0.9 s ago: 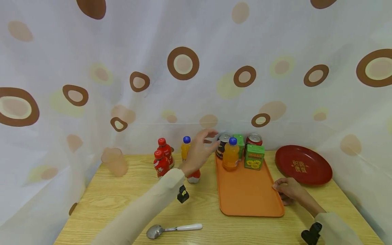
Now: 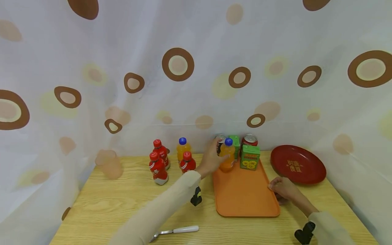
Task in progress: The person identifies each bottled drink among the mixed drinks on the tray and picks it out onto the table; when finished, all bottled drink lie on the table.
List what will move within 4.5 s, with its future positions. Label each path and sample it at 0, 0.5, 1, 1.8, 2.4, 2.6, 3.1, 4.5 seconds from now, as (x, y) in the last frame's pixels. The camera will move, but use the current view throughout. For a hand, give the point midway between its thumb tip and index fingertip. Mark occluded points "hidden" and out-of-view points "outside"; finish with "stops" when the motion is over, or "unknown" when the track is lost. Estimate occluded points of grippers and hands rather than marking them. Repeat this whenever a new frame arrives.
orange juice bottle with blue cap: (227, 156) (229, 157) (230, 179) (228, 184) (223, 190) (220, 189) (196, 186) (172, 181)
left hand: (229, 146) (233, 148) (236, 166) (233, 173) (230, 179) (227, 180) (202, 176) (177, 172)

